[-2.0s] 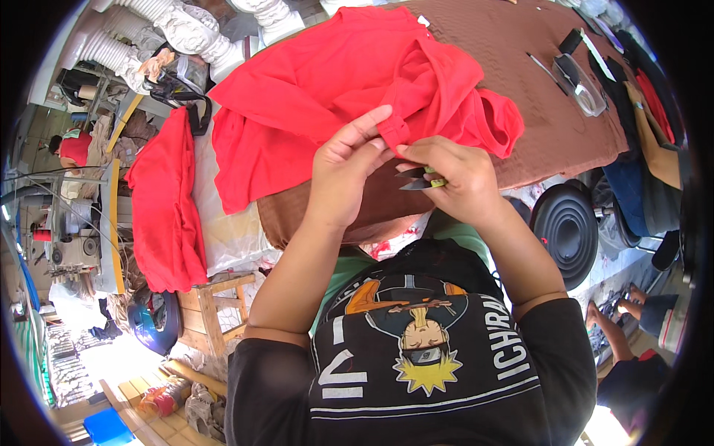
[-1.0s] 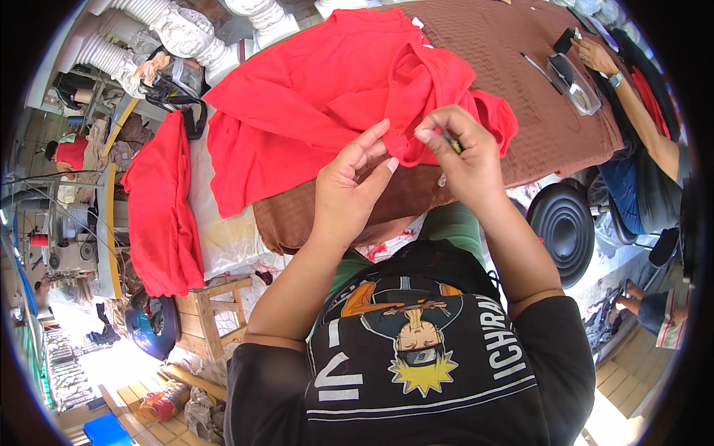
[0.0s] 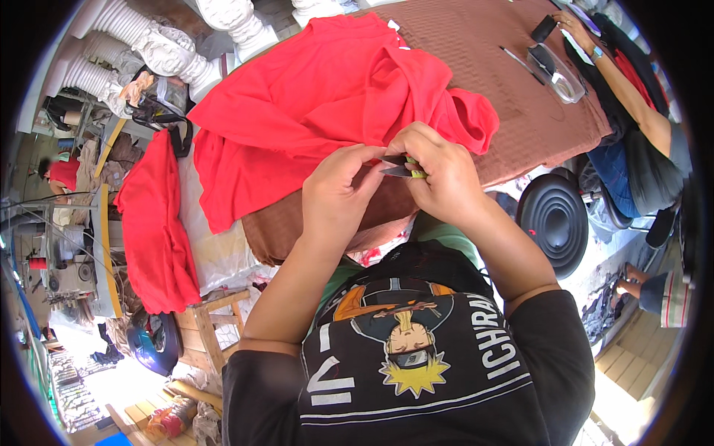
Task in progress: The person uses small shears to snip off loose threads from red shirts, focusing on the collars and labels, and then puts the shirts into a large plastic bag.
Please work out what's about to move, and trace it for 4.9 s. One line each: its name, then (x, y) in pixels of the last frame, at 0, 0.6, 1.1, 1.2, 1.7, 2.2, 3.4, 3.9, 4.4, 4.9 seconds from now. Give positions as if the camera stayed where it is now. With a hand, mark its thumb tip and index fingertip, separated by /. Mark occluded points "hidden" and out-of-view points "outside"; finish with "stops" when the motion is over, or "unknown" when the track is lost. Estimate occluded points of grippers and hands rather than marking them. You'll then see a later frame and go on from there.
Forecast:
red long-sleeved shirt: (351, 103) (348, 107) (346, 107) (341, 109) (328, 120) (339, 103) (319, 59) (330, 91) (242, 232) (309, 95)
small yellow-handled shears: (406, 167) (402, 153) (395, 155) (400, 148) (430, 140) hidden (498, 85) (427, 117) (532, 176) (448, 79)
left hand: (378, 168)/(378, 148) (359, 151)/(363, 146) (366, 153)/(368, 148) (348, 148)/(350, 142) (341, 252)/(329, 237) (392, 213)/(396, 176) (166, 7)/outside (249, 43)/(259, 12) (101, 280)/(61, 218) (213, 167)/(243, 168)
right hand: (410, 169)/(398, 152) (406, 163)/(401, 146) (403, 163)/(397, 147) (402, 160)/(398, 138) (421, 164)/(416, 138) (590, 399)/(553, 412) (488, 88)/(487, 76) (405, 133)/(403, 79) (506, 234)/(521, 198) (427, 81)/(446, 91)

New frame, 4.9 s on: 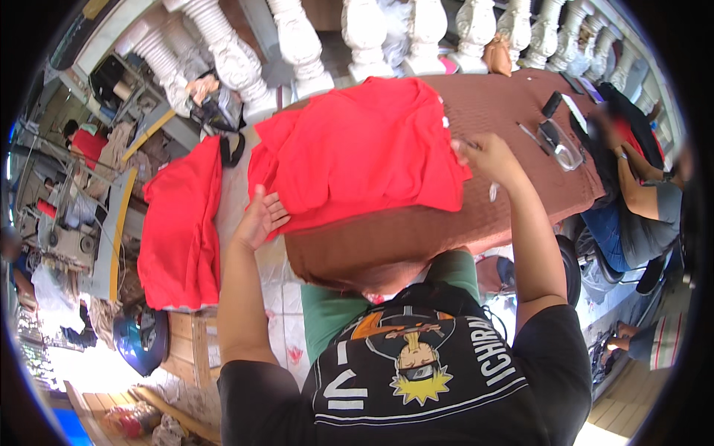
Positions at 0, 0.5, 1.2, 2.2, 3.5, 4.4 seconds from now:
red long-sleeved shirt: (357, 145) (296, 154) (98, 195) (186, 233) stops
small yellow-handled shears: (469, 146) hidden hidden (440, 176) stops
left hand: (260, 187)/(283, 196) (180, 142)/(186, 128) (61, 289)/(60, 292) (379, 220)/(371, 189) (384, 201)/(376, 180) unknown
right hand: (454, 147)/(465, 156) (479, 93)/(481, 108) (143, 81)/(149, 75) (441, 182)/(444, 177) stops

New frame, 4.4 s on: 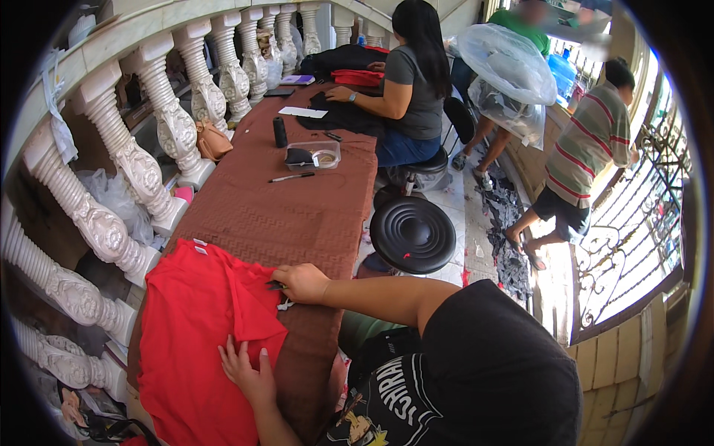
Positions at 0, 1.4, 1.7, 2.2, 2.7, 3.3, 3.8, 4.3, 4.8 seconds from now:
small yellow-handled shears: (277, 285) (259, 390) (255, 391) (249, 379) (252, 390) (251, 387) (251, 377) hidden hidden
large translucent plastic bag: (508, 78) (508, 78) (508, 78) (508, 78) (508, 78) (508, 78) (508, 78) outside outside
right hand: (283, 290)/(277, 280) (264, 396)/(255, 401) (259, 396)/(252, 400) (252, 387)/(246, 389) (258, 398)/(252, 398) (254, 396)/(251, 396) (254, 386)/(250, 390) outside outside

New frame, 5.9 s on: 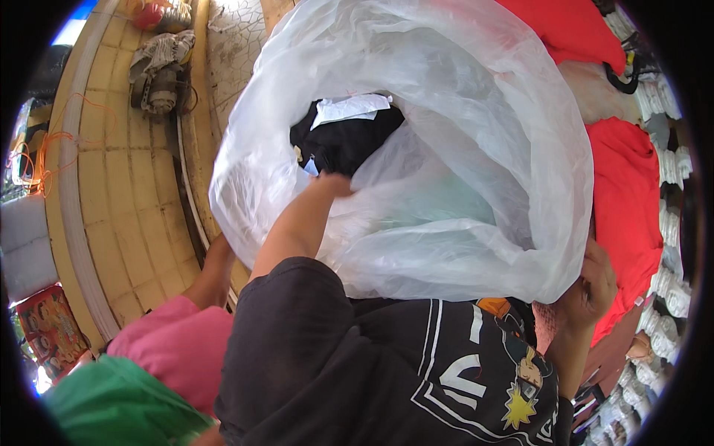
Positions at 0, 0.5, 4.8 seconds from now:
left hand: (363, 184)/(349, 175) (354, 185)/(337, 175) (338, 183)/(340, 187)

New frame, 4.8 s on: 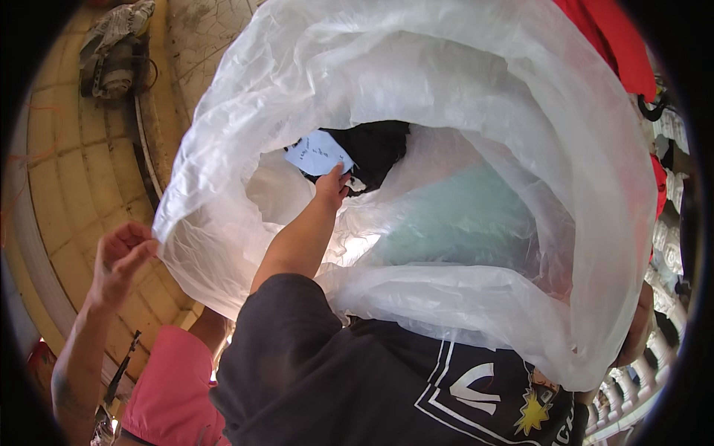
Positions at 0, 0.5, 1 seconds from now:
left hand: (340, 161)/(340, 165) (355, 169)/(353, 177) (356, 188)/(338, 158)

